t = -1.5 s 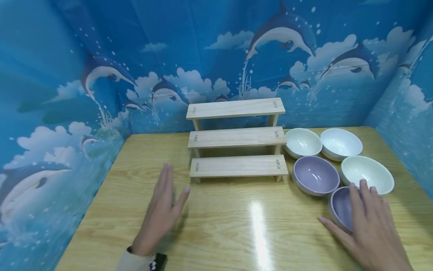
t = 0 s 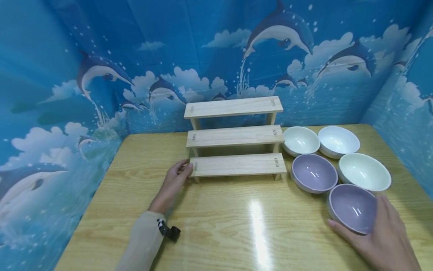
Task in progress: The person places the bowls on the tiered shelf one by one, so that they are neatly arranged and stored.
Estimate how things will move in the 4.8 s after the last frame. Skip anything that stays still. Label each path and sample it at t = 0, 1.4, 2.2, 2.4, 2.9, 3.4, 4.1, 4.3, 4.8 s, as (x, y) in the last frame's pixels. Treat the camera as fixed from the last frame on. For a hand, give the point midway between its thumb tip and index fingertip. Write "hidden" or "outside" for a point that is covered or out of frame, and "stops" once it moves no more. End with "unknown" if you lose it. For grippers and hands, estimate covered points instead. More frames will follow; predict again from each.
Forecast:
purple bowl: (353, 209) (357, 209) (361, 210) (358, 208) (341, 199) (318, 188) (273, 175) (260, 173) (238, 171)
right hand: (347, 209) (350, 212) (359, 212) (357, 211) (340, 199) (318, 188) (274, 175) (262, 171) (241, 171)

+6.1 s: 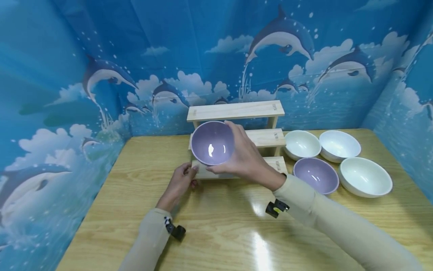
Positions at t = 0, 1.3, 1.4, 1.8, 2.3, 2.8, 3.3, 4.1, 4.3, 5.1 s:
purple bowl: (212, 144) (206, 112) (206, 110) (207, 106) (207, 103) stops
right hand: (215, 145) (209, 113) (209, 111) (209, 106) (209, 103) (208, 99) (208, 97) (209, 96) (209, 96) (214, 103)

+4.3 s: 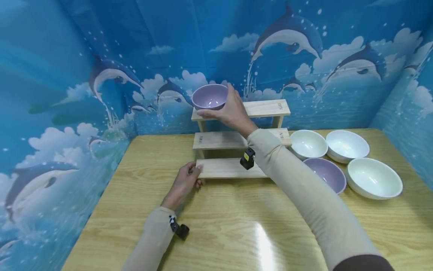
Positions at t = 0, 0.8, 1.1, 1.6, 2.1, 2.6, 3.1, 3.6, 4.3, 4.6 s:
right hand: (213, 95) (218, 102) (223, 111) (237, 130) (263, 143) (291, 145) (324, 144) (350, 148) (381, 157) (389, 162)

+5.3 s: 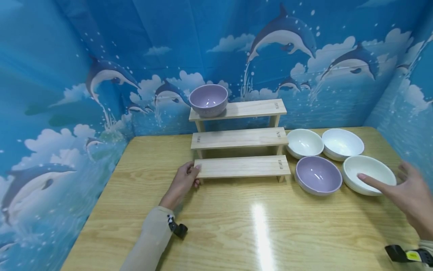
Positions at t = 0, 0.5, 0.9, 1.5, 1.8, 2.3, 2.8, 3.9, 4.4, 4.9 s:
large pale green-white bowl: (369, 175) (369, 175) (369, 175) (367, 175) (367, 175) (367, 174) (372, 172) (352, 156) (336, 147) (334, 147)
right hand: (385, 167) (371, 177) (370, 176) (366, 175) (366, 175) (365, 175) (367, 174) (351, 156) (336, 147) (332, 146)

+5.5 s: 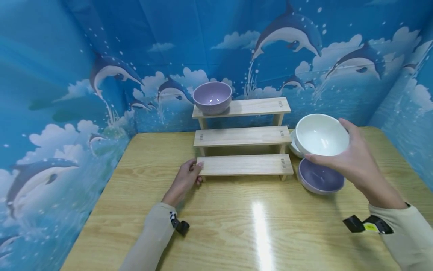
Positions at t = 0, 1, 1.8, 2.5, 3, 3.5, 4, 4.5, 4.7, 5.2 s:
large pale green-white bowl: (322, 137) (291, 121) (270, 111) (266, 104) (267, 99) (267, 96) stops
right hand: (324, 136) (294, 120) (272, 109) (268, 101) (270, 95) stops

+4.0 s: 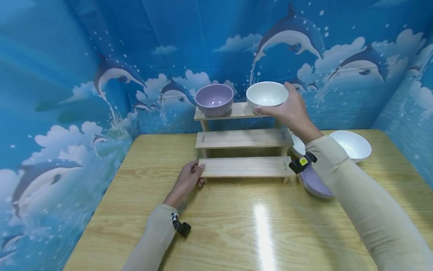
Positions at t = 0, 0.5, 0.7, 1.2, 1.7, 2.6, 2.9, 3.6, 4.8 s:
right hand: (271, 93) (271, 92) (270, 92) (270, 95) (274, 100) (300, 118) (312, 128) (330, 142) (332, 168)

